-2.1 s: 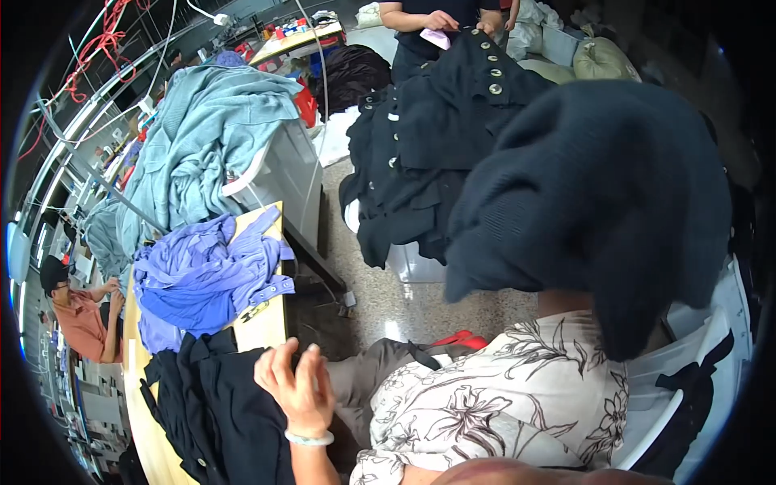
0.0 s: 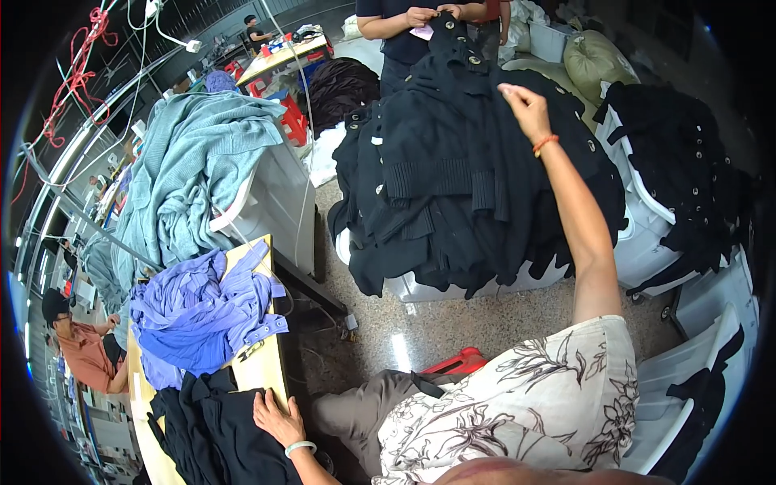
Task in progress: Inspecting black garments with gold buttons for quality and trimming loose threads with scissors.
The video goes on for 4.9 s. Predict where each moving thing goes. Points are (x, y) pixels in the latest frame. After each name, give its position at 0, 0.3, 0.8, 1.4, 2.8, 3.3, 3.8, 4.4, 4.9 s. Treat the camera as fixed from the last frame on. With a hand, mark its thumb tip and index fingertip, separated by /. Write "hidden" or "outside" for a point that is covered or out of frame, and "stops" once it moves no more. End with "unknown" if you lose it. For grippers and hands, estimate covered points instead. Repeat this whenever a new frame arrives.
black cardigan with gold buttons: (242, 439) (242, 439) (242, 439) (281, 467) (295, 467) (300, 470) (292, 466) (220, 449) (270, 463)
left hand: (291, 402)/(268, 391) (296, 413)/(272, 402) (296, 462)/(277, 459) outside outside outside outside outside outside
right hand: (512, 88)/(508, 85) (459, 345)/(383, 307) outside (234, 435)/(217, 431) (233, 450)/(232, 451) (245, 467)/(238, 462) (246, 474)/(232, 472) (162, 365)/(150, 373) (220, 359)/(222, 355)

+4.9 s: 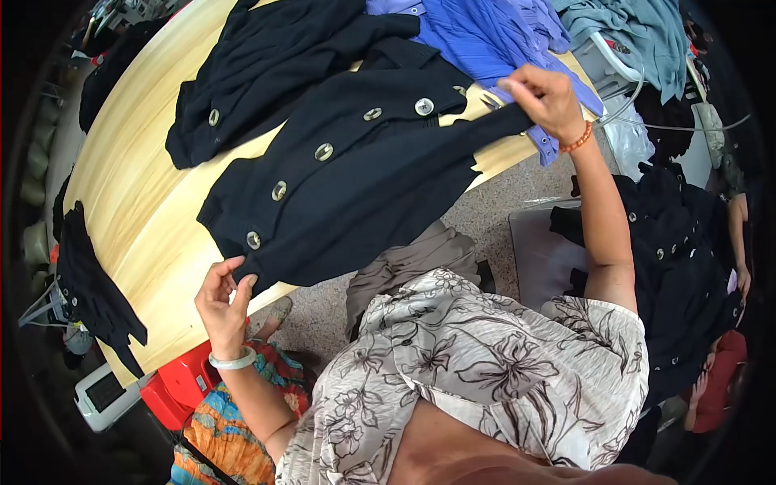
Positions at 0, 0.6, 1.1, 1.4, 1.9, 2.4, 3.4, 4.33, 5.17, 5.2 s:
black cardigan with gold buttons: (346, 176) (355, 168) (354, 169) (365, 163) (371, 157) (375, 157) (371, 157) (370, 158) (379, 155) (381, 155)
left hand: (253, 275)/(238, 253) (281, 276)/(274, 268) (252, 247)/(245, 235) (266, 241)/(262, 234) (258, 243)/(258, 242) (281, 266)/(266, 242) (258, 262)/(259, 256) (274, 222)/(267, 199) (291, 213)/(290, 210) (293, 214)/(292, 209)
right hand: (506, 83)/(510, 84) (289, 281)/(271, 259) (296, 271)/(289, 260) (297, 272)/(295, 261) (283, 256)/(277, 243) (292, 257)/(285, 242) (295, 272)/(292, 266) (313, 253)/(309, 240) (314, 228)/(313, 213) (315, 229)/(314, 213)

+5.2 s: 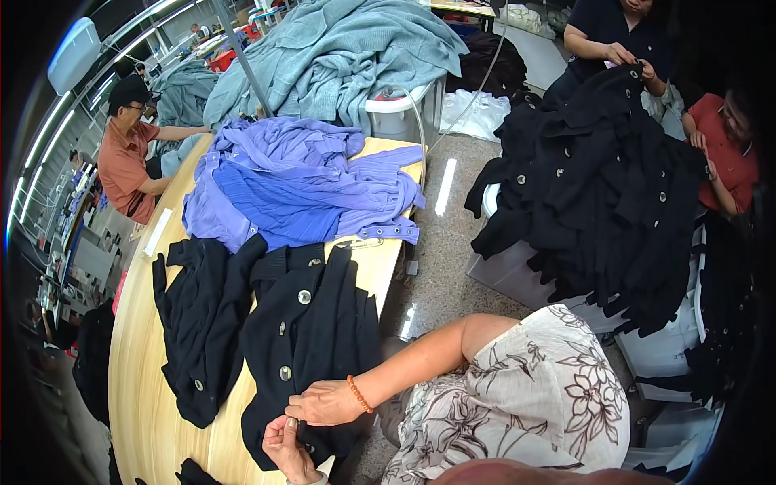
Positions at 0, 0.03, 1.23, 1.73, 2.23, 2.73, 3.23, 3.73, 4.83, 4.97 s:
black cardigan with gold buttons: (309, 346) (310, 345) (295, 363) (299, 366) (301, 361) (303, 372) (303, 372) (308, 363) (294, 368) (296, 363)
left hand: (289, 419)/(287, 417) (290, 419)/(288, 416) (305, 432)/(298, 432) (302, 382)/(295, 376) (306, 385)/(301, 379) (309, 397)/(304, 386) (311, 395)/(308, 389) (307, 364)/(298, 355) (324, 362)/(318, 351) (319, 366)/(316, 356)
right hand: (309, 419)/(300, 410) (311, 418)/(301, 410) (324, 408)/(318, 398) (331, 386)/(323, 382) (327, 387)/(307, 375) (327, 384)/(311, 374) (328, 377)/(316, 379) (341, 351)/(337, 344) (339, 351)/(322, 343) (340, 348)/(321, 346)

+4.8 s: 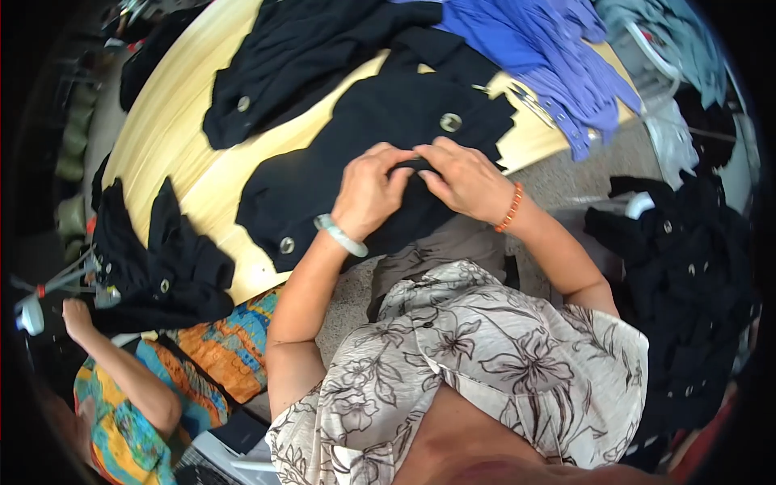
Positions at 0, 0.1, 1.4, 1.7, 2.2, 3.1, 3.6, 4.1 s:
black cardigan with gold buttons: (370, 152) (375, 148) (360, 165) (354, 167) (341, 171) (370, 173) (370, 168) (338, 177)
left hand: (405, 171)/(410, 156) (397, 170)/(403, 159) (425, 159)/(420, 153) (437, 152)/(435, 152) (426, 172)/(433, 159) (463, 139)/(461, 130) (471, 146)/(468, 141) (479, 173)/(481, 152)
right hand: (430, 174)/(421, 152) (432, 172)/(416, 154) (444, 183)/(446, 174) (451, 173)/(450, 148) (455, 179)/(446, 159) (488, 178)/(493, 167) (484, 171)/(487, 159) (494, 173)/(488, 148)

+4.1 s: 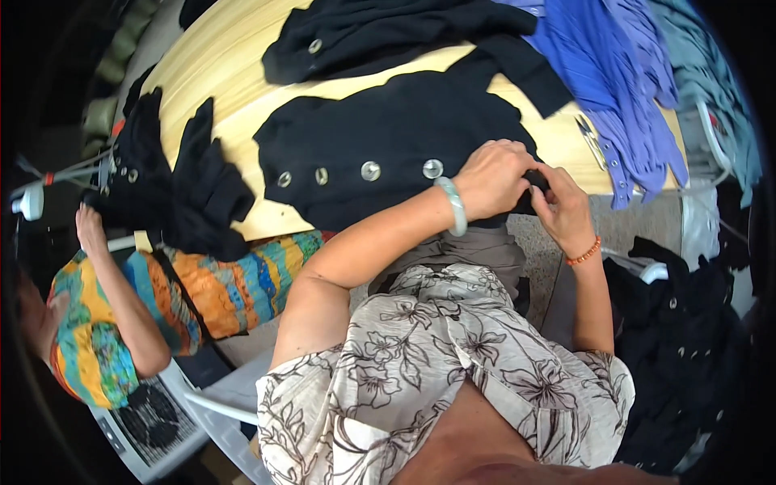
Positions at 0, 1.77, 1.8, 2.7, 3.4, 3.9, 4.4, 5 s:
black cardigan with gold buttons: (388, 145) (401, 156) (401, 156) (362, 179) (653, 369) (635, 466) (637, 423) (635, 445)
left hand: (523, 186)/(531, 167) (370, 178)/(344, 171) (339, 175)/(300, 166) (266, 184)/(264, 161) (546, 292)/(600, 229) (561, 236)/(584, 218) (471, 209)/(478, 187) (443, 180)/(446, 162)
right hand: (537, 191)/(539, 165) (576, 170)/(568, 161) (590, 163)/(585, 151) (472, 205)/(478, 153) unknown

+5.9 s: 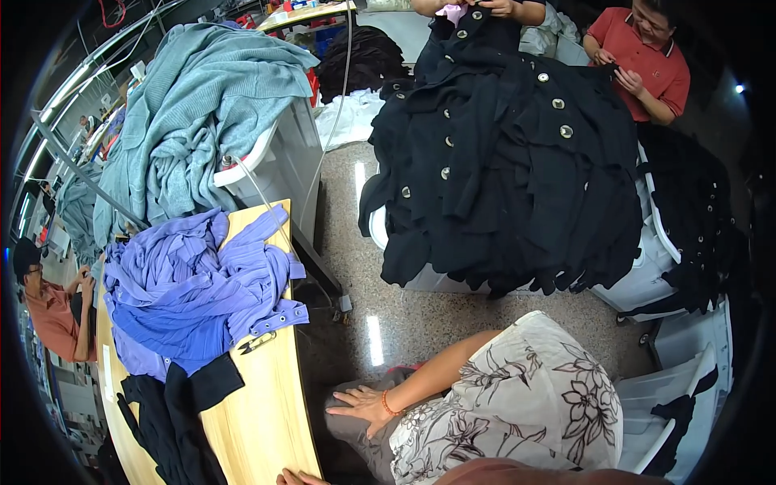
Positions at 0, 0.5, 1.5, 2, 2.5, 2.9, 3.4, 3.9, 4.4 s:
black cardigan with gold buttons: (172, 418) (172, 418) (172, 418) (172, 418) (172, 418) (172, 418) (172, 418) (192, 425) (235, 448)

